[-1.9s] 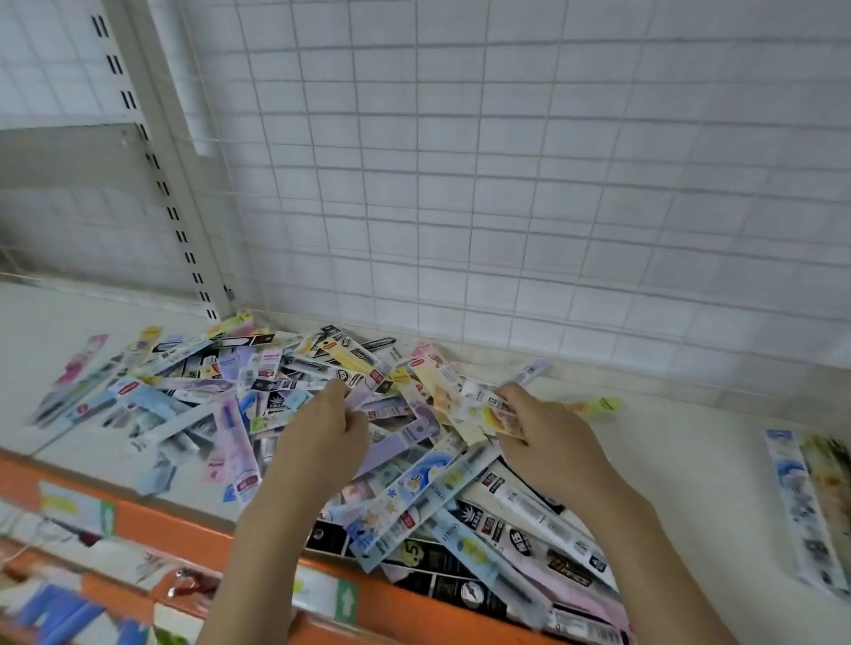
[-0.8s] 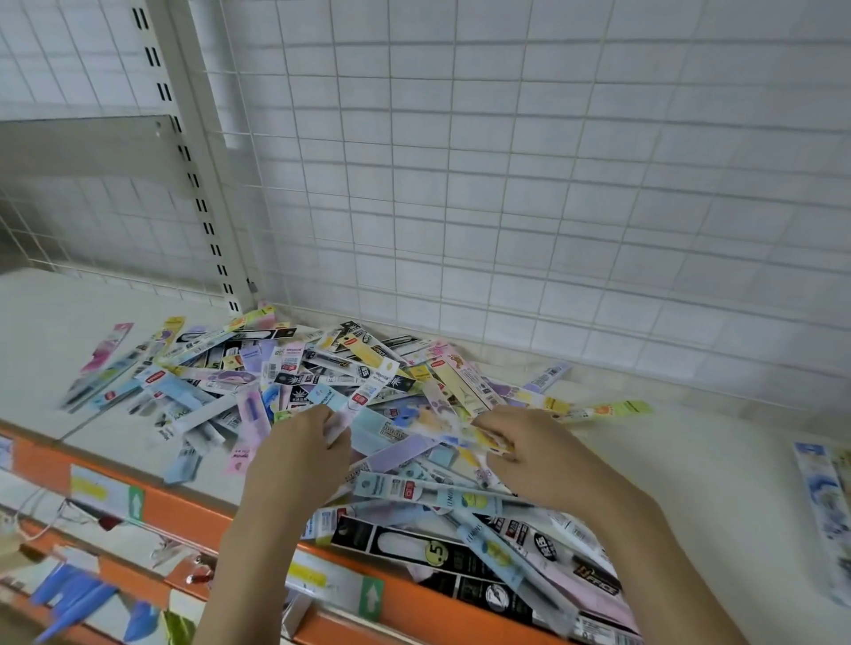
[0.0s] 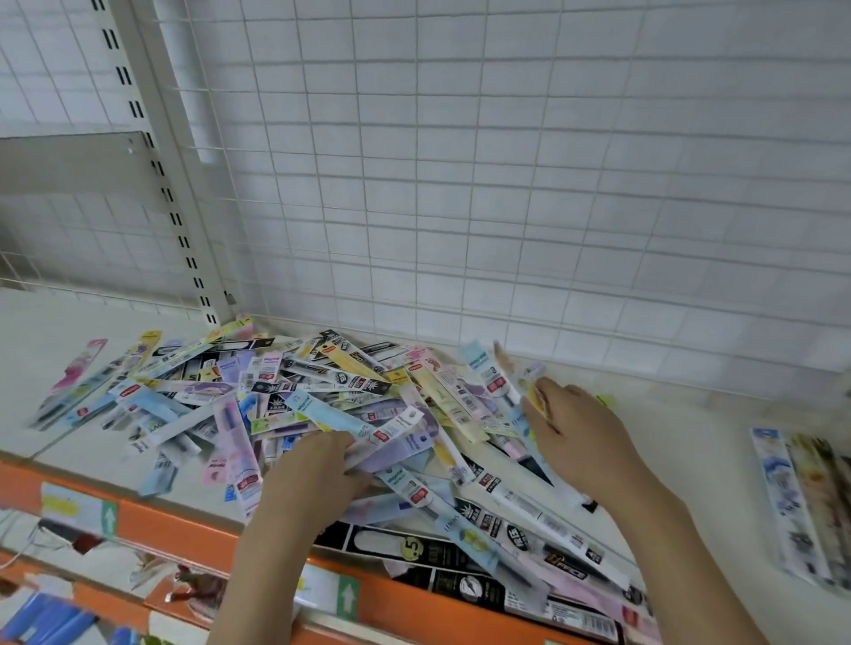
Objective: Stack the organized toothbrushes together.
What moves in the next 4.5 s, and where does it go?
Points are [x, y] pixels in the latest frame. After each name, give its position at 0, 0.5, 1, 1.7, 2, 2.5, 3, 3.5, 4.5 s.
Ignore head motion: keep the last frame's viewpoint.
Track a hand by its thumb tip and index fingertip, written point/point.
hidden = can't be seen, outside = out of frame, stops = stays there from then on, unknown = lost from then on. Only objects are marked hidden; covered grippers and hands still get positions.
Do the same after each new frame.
bunch of purple and pink toothbrush packs: [380, 438] [397, 380] [436, 392] [438, 345] [452, 362] [440, 364] [338, 365] [358, 348] [305, 345]
bunch of yellow and multicolored toothbrush packs: [524, 394] [578, 370] [620, 392] [603, 393] [606, 401] [563, 388] [448, 402] [495, 370] [486, 336]
left hand: [367, 461]/[347, 471] [401, 377]/[383, 399] [446, 408]/[407, 420] [437, 361]/[425, 364] [481, 381]/[421, 363] [443, 392]/[433, 392] [347, 385]/[334, 393] [365, 363]/[358, 381] [325, 354]/[308, 381]
right hand: [523, 402]/[536, 411] [568, 392]/[575, 380] [603, 399]/[623, 435] [604, 415]/[620, 441] [608, 421]/[623, 448] [573, 407]/[583, 430] [471, 427]/[471, 401] [486, 386]/[521, 384] [478, 351]/[490, 375]

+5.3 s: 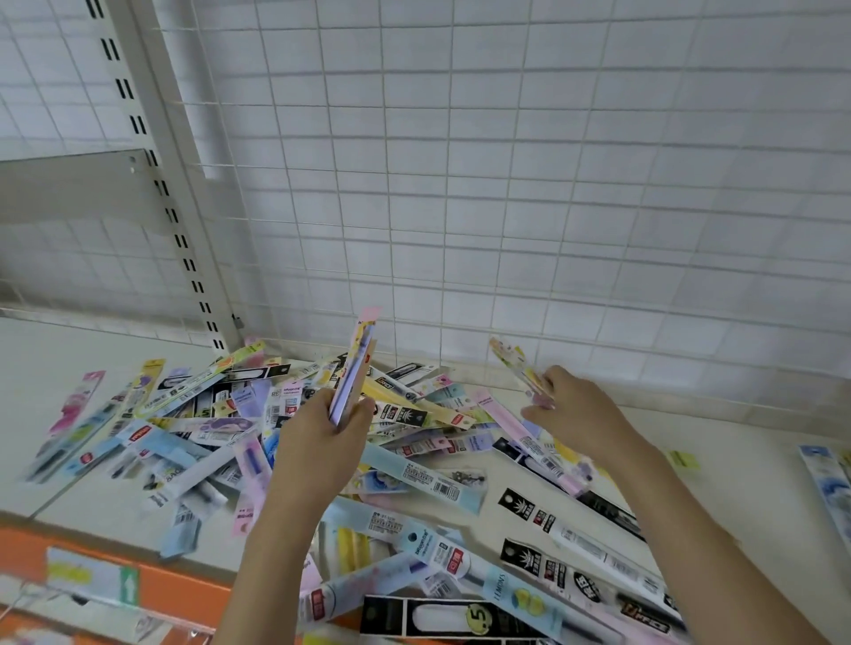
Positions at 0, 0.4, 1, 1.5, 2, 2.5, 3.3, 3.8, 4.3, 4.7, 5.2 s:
bunch of purple and pink toothbrush packs: [348, 386] [315, 395] [440, 397] [527, 409] [559, 389] [549, 388] [509, 404] [470, 417] [439, 430] [431, 434] [402, 469]
bunch of yellow and multicolored toothbrush packs: [528, 379] [501, 401] [624, 390] [652, 439] [626, 443] [663, 443] [646, 431] [601, 428] [548, 461] [551, 480] [579, 475]
left hand: [366, 395]/[348, 429] [335, 407]/[318, 444] [451, 409]/[432, 443] [530, 429]/[508, 450] [556, 409]/[540, 415] [523, 407]/[519, 410] [507, 433]/[485, 416] [480, 437]/[472, 469] [452, 444]/[442, 486] [447, 452]/[434, 477] [419, 486]/[400, 537]
right hand: [522, 408]/[544, 402] [507, 423]/[526, 433] [619, 395]/[645, 424] [654, 455]/[669, 472] [642, 464]/[643, 466] [672, 464]/[704, 485] [658, 452]/[656, 444] [620, 442]/[622, 442] [530, 506]/[569, 480] [559, 524]/[587, 507] [592, 506]/[603, 481]

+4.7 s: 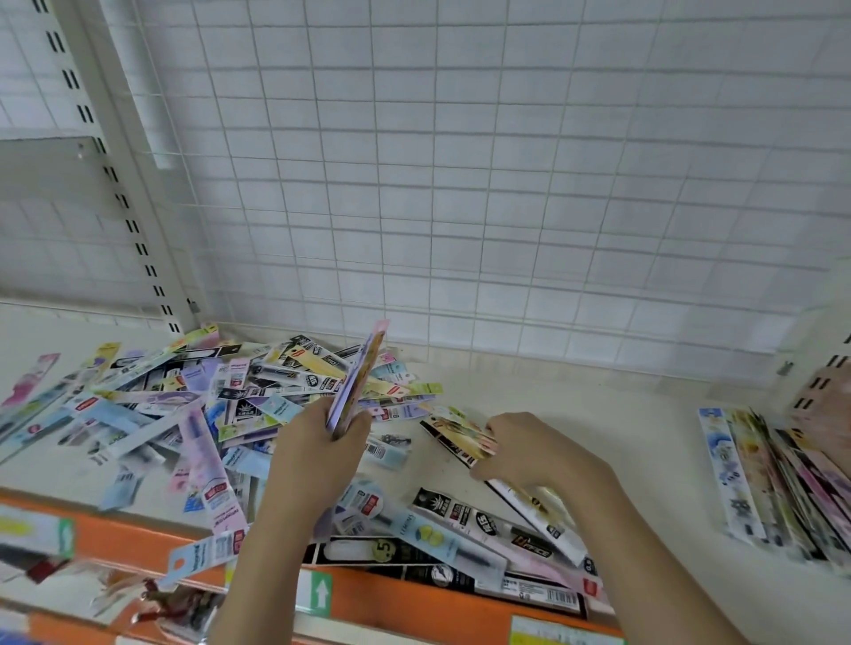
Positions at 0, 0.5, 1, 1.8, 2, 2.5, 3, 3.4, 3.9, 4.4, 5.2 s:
bunch of purple and pink toothbrush packs: [351, 392] [307, 415] [299, 454] [422, 476] [421, 469] [400, 442] [421, 427] [420, 420] [371, 420] [386, 396] [540, 370]
bunch of yellow and multicolored toothbrush packs: [468, 438] [499, 426] [496, 457] [539, 431] [527, 433] [492, 428] [487, 458] [494, 462] [500, 425] [591, 370] [617, 373]
left hand: [364, 408]/[353, 432] [329, 431]/[301, 468] [303, 465]/[303, 499] [429, 490]/[394, 514] [437, 499]/[385, 498] [412, 477]/[394, 471] [433, 427]/[420, 484] [430, 438]/[412, 482] [368, 442]/[358, 484] [401, 404]/[401, 427] [557, 376]/[557, 403]
right hand: [472, 475]/[498, 459] [495, 454]/[509, 435] [469, 509]/[497, 485] [560, 464]/[598, 485] [570, 457]/[566, 439] [525, 467]/[526, 413] [517, 526]/[556, 504] [544, 492]/[555, 496] [500, 452]/[536, 464] [588, 391]/[589, 390] [642, 420]/[659, 426]

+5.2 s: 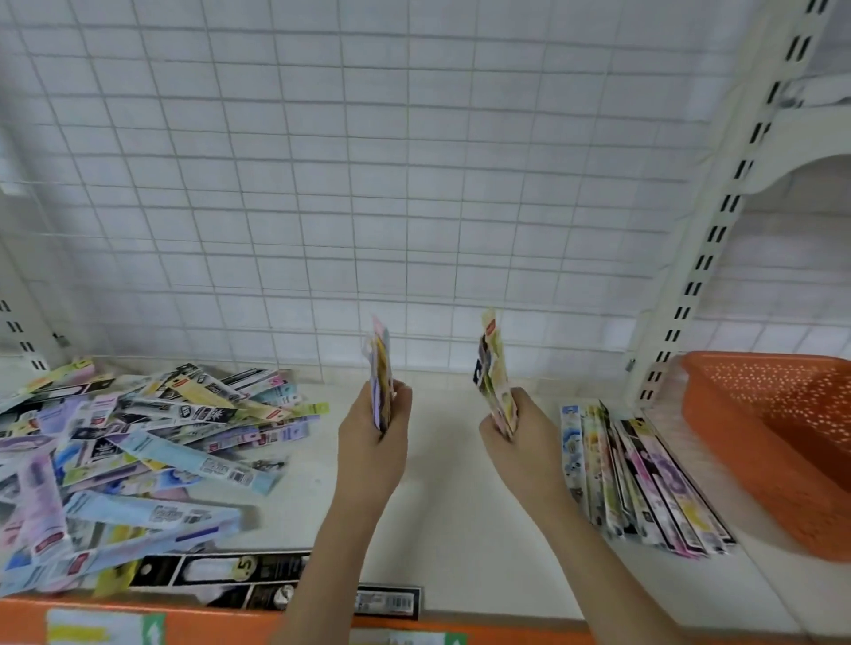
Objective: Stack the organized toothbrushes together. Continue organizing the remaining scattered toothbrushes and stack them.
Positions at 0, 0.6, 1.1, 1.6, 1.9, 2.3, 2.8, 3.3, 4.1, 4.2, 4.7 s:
bunch of purple and pink toothbrush packs: [380, 386] [408, 396] [556, 447] [551, 459] [547, 464] [547, 464] hidden hidden hidden hidden hidden
bunch of yellow and multicolored toothbrush packs: [496, 379] [544, 361] [624, 425] [609, 457] [611, 458] [611, 458] hidden hidden hidden hidden hidden
bunch of light blue and pink toothbrush packs: hidden hidden hidden hidden hidden hidden hidden [178, 452] [143, 417] [140, 440] [188, 426]
left hand: [403, 389]/[401, 415] [423, 405]/[427, 433] [570, 450]/[557, 464] [546, 437]/[509, 429] [451, 440]/[434, 427] [212, 476]/[215, 480] [41, 445]/[51, 443] [28, 410]/[38, 396] outside outside outside/[14, 412]
right hand: [492, 423]/[499, 428] [534, 390]/[551, 410] [637, 458]/[657, 437] [618, 437]/[644, 406] [541, 424]/[538, 417] [354, 463]/[348, 451] [206, 441]/[213, 434] [188, 463]/[205, 438] [129, 428]/[135, 424] [96, 474]/[126, 457] [183, 422]/[191, 424]

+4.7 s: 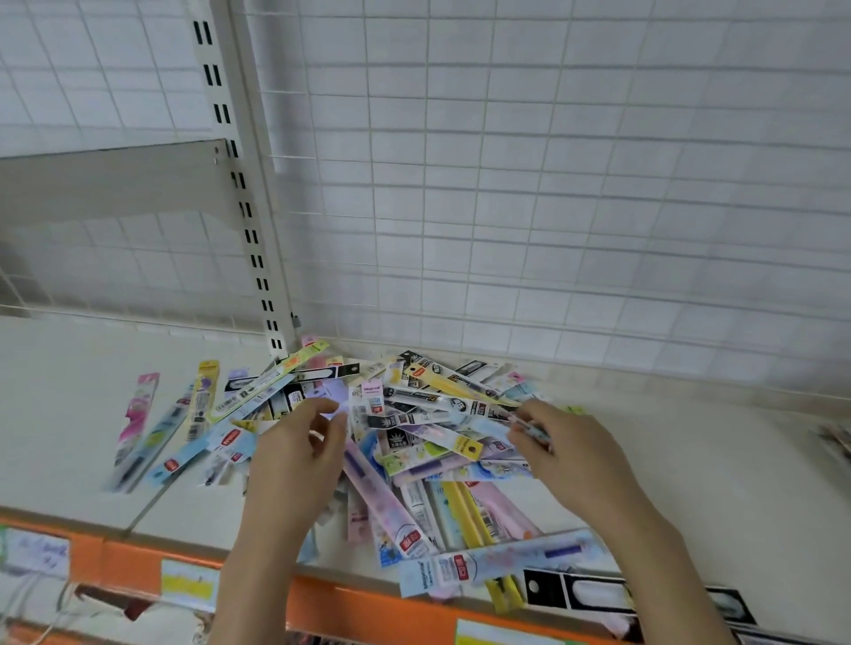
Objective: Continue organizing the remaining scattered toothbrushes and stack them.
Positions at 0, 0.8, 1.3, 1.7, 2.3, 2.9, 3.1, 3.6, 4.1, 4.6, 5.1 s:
bunch of light blue and pink toothbrush packs: [512, 428] [508, 394] [458, 383] [367, 456] [446, 359] [454, 363] [455, 361] [486, 385] [466, 370] [425, 370] [453, 352]
bunch of toothbrush packs with white front pack: [302, 474] [302, 474] [302, 474] [302, 474] [326, 443] [260, 381] [298, 450] [301, 390] [271, 362] [286, 384] [302, 378]
left hand: [337, 410]/[338, 400] [311, 411]/[315, 403] [286, 416]/[291, 410] [264, 423]/[267, 418] [343, 449]/[318, 424] [231, 407]/[240, 402] [258, 423]/[287, 411] [293, 413]/[329, 395] [272, 412]/[290, 368] [283, 408]/[291, 398] [319, 395]/[289, 425]
right hand: [509, 424]/[511, 426] [505, 379]/[502, 383] [449, 394]/[465, 422] [345, 501]/[392, 479] [446, 371]/[434, 397] [441, 364]/[432, 398] [437, 367]/[432, 410] [473, 399]/[488, 365] [445, 381]/[466, 402] [421, 389]/[445, 400] [447, 371]/[457, 381]

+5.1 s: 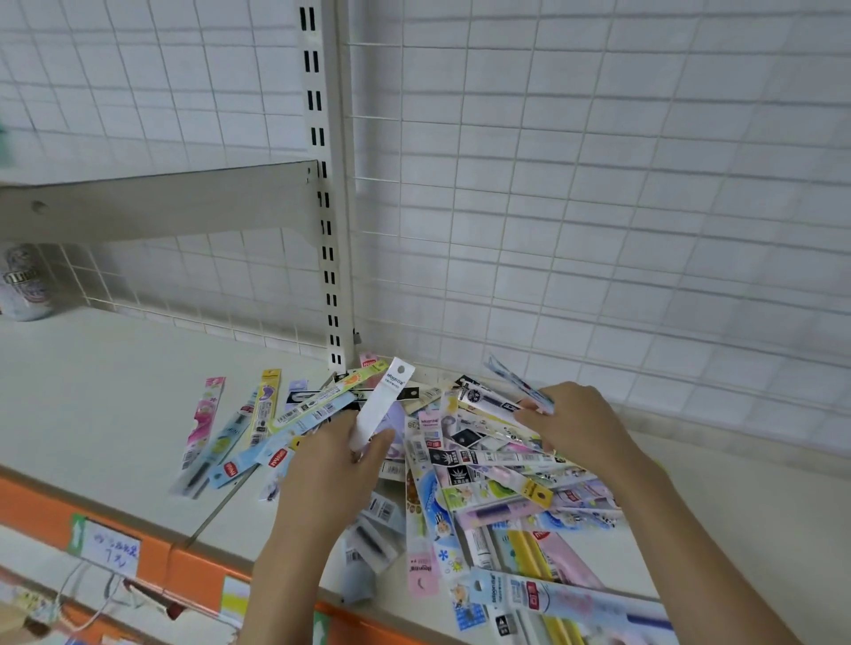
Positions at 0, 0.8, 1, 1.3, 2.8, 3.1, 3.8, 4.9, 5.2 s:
bunch of light blue and pink toothbrush packs: [524, 388] [527, 400] [528, 405] [538, 407] [584, 417] [644, 438] [715, 480] [517, 409] [529, 399]
bunch of toothbrush packs with white front pack: [379, 406] [358, 424] [358, 433] [363, 444] [425, 420] [482, 422] [536, 438] [433, 405] [420, 391]
left hand: [389, 422]/[359, 453] [353, 440]/[336, 477] [343, 451]/[329, 482] [360, 457]/[340, 462] [411, 443]/[399, 459] [465, 440]/[453, 452] [513, 464]/[490, 450] [414, 429]/[406, 451] [411, 417]/[406, 427]
right hand: [517, 408]/[525, 420] [526, 420]/[533, 411] [521, 422]/[527, 428] [530, 422]/[535, 431] [581, 450]/[595, 438] [644, 474]/[658, 428] [701, 507]/[732, 539] [527, 431]/[533, 428] [550, 414]/[556, 420]

